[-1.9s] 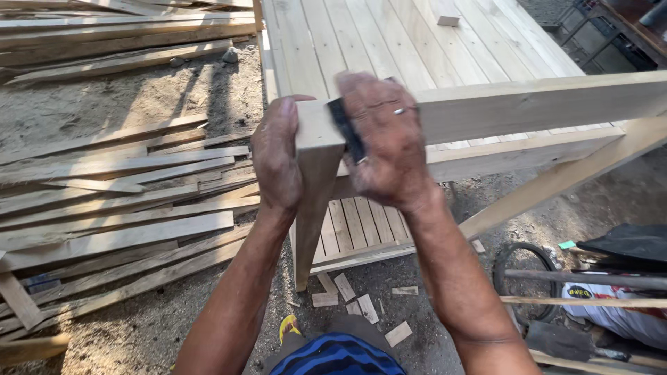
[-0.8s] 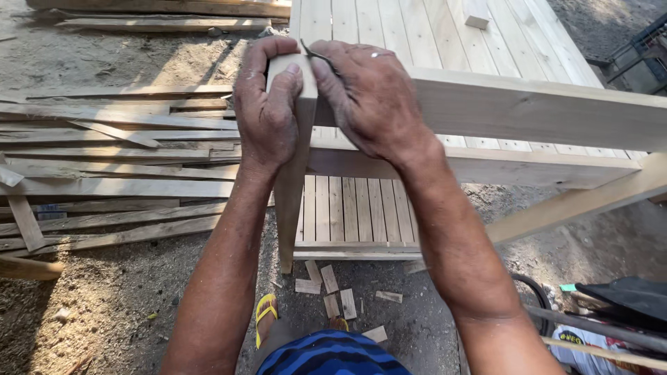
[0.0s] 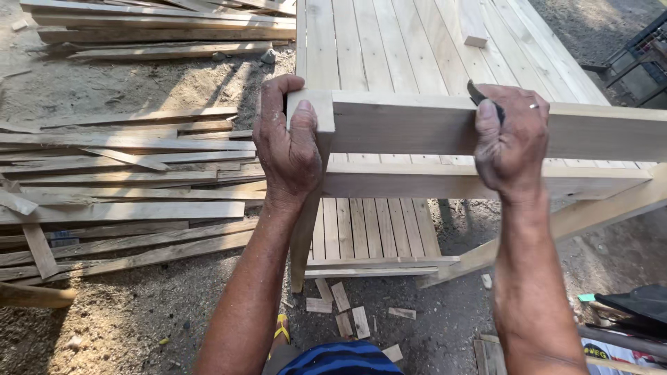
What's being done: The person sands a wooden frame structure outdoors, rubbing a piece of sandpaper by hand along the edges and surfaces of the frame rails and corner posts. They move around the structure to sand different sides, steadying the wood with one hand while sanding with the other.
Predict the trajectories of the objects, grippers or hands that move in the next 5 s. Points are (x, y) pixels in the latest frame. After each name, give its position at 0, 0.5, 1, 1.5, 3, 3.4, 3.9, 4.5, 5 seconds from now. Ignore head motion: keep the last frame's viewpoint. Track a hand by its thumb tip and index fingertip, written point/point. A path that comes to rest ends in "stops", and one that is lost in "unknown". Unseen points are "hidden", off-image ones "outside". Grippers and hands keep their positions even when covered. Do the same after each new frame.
black piece of sandpaper: (486, 102) (484, 115) (447, 128) (433, 112) (410, 116) (581, 129) (635, 133) (535, 137) (452, 123)
left hand: (304, 109)/(301, 85) (299, 110)/(300, 86) (294, 109)/(300, 86) (352, 99)/(338, 103) (305, 92)/(299, 93) (398, 88)/(379, 112) (368, 90)/(356, 107) (352, 101)/(342, 124) (347, 105)/(343, 125)
right hand: (480, 95)/(468, 87) (462, 113)/(472, 79) (448, 119)/(443, 86) (381, 119)/(377, 91) (393, 125)/(382, 98) (544, 133)/(556, 110) (619, 123)/(623, 103) (541, 124)/(539, 102) (397, 137)/(401, 115)

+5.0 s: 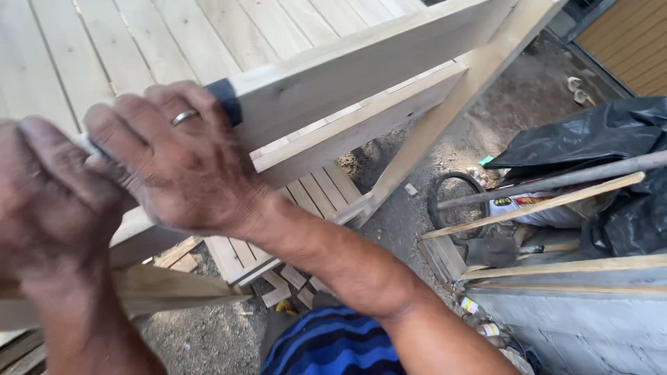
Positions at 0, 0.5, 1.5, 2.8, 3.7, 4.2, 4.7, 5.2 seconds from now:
black piece of sandpaper: (217, 104) (466, 3) (438, 36) outside (411, 35) outside (429, 30) outside
left hand: (43, 148)/(74, 172) (191, 72)/(181, 113) (351, 25)/(332, 54) (357, 36)/(335, 65) (355, 38)/(330, 65) (358, 36)/(330, 53) (345, 39)/(325, 60) (345, 36)/(322, 56)
right hand: (147, 161)/(130, 129) outside (415, 61)/(436, 18) (441, 43)/(473, 14) (420, 48)/(418, 9) (454, 7)/outside (415, 50)/(445, 8) outside

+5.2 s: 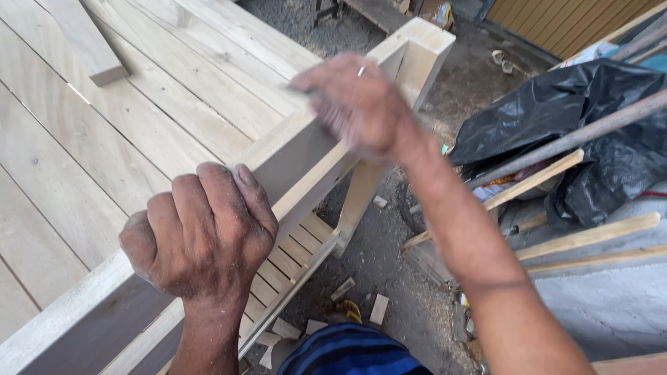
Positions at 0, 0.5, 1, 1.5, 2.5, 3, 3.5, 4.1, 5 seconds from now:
black piece of sandpaper: (323, 102) (368, 52) (400, 16) (300, 91) (349, 136) (358, 129) (319, 175) (314, 176) (325, 176)
left hand: (227, 169)/(209, 192) (228, 169)/(211, 193) (222, 174)/(208, 201) (212, 178)/(205, 204) (194, 291)/(162, 286) (203, 282)/(165, 281) (266, 238)/(240, 222) (273, 243)/(251, 223) (279, 251)/(265, 222)
right hand: (302, 103)/(284, 92) (328, 59)/(361, 80) (404, 25)/(417, 38) (312, 100)/(323, 117) (327, 150)/(321, 134) (332, 143)/(324, 140) (304, 182)/(298, 165) (310, 195)/(294, 174) (319, 179)/(316, 165)

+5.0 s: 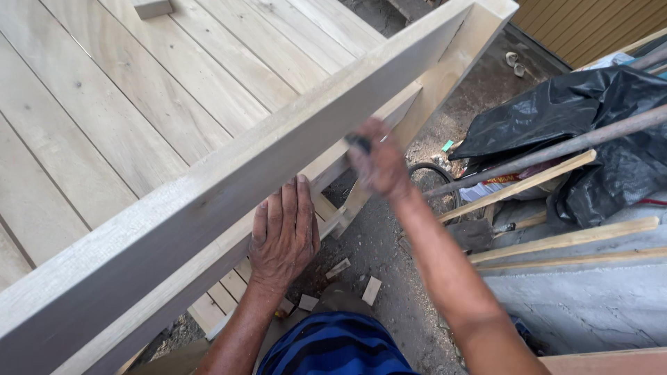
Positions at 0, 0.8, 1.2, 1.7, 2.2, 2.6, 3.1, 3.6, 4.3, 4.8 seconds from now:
black piece of sandpaper: (361, 142) (303, 174) (395, 93) (371, 124) (265, 200) (378, 113) (354, 130) (203, 229) (71, 326) (75, 330)
left hand: (310, 209)/(300, 179) (299, 198)/(285, 173) (293, 197)/(284, 172) (302, 198)/(290, 174) (236, 241)/(214, 220) (208, 262)/(168, 248) (193, 271)/(164, 249) (173, 285)/(131, 264) outside outside
right hand: (356, 144)/(351, 131) (315, 181)/(306, 154) (387, 105)/(392, 82) (362, 134)/(363, 105) (264, 228)/(244, 208) (351, 135)/(347, 104) (335, 141)/(331, 122) (186, 269)/(153, 256) (100, 322)/(27, 347) (103, 327)/(26, 361)

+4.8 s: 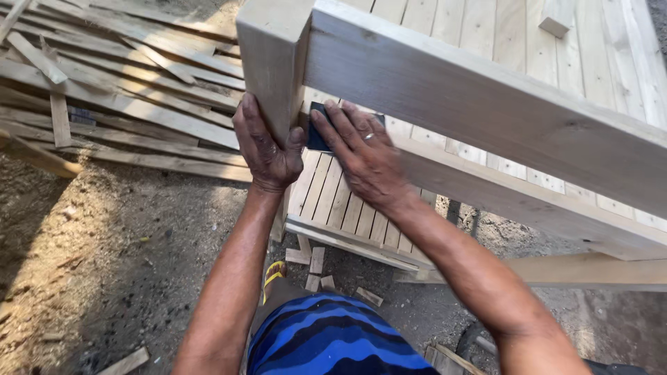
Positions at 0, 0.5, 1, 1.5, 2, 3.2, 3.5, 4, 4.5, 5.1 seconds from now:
black piece of sandpaper: (342, 128) (345, 131) (339, 128) (345, 125) (354, 122) (468, 180) (357, 140) (598, 235) (514, 199) (534, 222)
left hand: (299, 128)/(249, 98) (297, 127)/(247, 102) (296, 129)/(245, 103) (313, 101)/(258, 61) (308, 99)/(260, 61) (282, 110)/(237, 79) (302, 146)/(257, 124) (372, 138)/(355, 123) (354, 144)/(350, 119) (490, 202)/(501, 175)
right hand: (345, 143)/(320, 115) (338, 148)/(316, 118) (349, 151)/(326, 118) (323, 129)/(316, 95) (331, 118)/(325, 84) (435, 185)/(442, 144) (323, 149)/(325, 116) (571, 223)/(605, 203) (482, 199)/(486, 178) (516, 216)/(562, 218)

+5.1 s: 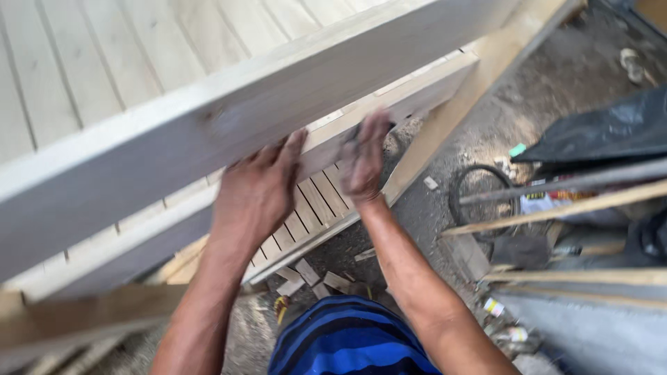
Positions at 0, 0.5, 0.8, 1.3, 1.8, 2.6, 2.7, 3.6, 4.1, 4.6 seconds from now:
black piece of sandpaper: (361, 133) (404, 119) (370, 137) (365, 141) (351, 153) (364, 161) (359, 163) (338, 129) (283, 151) (309, 139)
left hand: (305, 162)/(296, 129) (296, 163)/(306, 128) (297, 161)/(307, 124) (296, 166)/(307, 127) (296, 169)/(307, 125) (376, 187)/(348, 149) (385, 186)/(341, 152) (361, 112)/(316, 145) (308, 137)/(280, 168) (318, 127)/(284, 164)
right hand: (347, 141)/(373, 112) (409, 119)/(433, 107) (365, 139)/(397, 127) (350, 143)/(390, 125) (341, 159)/(376, 141) (376, 155)/(365, 154) (375, 158)/(356, 160) (400, 54)/(363, 63) (366, 100)/(341, 140) (325, 106)/(287, 103)

